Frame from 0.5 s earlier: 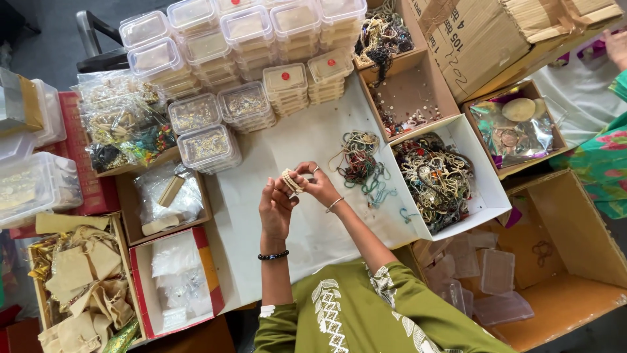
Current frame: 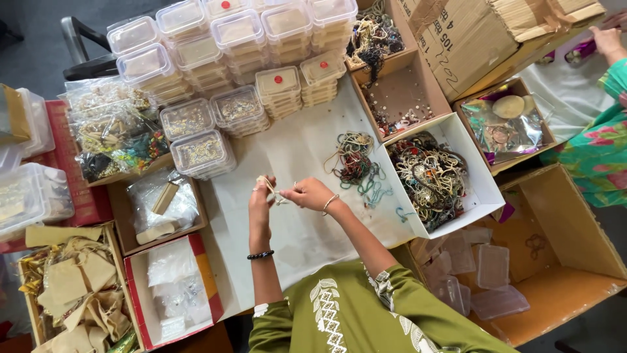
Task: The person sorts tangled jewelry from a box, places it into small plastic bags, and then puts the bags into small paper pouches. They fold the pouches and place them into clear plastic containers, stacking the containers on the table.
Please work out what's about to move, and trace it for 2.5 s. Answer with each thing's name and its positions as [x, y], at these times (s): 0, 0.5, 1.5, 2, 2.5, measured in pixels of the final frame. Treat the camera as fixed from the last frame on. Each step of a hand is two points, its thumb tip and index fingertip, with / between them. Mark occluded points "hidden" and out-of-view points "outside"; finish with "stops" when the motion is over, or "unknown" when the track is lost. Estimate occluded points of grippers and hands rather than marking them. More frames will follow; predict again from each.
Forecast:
cream beaded necklace: [273, 192] [283, 194] [286, 198] [289, 197] [307, 196]
left hand: [260, 182]/[268, 175] [267, 194]/[271, 196] [275, 185]/[285, 177] [274, 184]/[282, 183] [257, 181]/[280, 175]
right hand: [283, 193]/[295, 203] [290, 189]/[291, 181] [286, 194]/[281, 185] [305, 180]/[298, 183] [303, 179]/[297, 181]

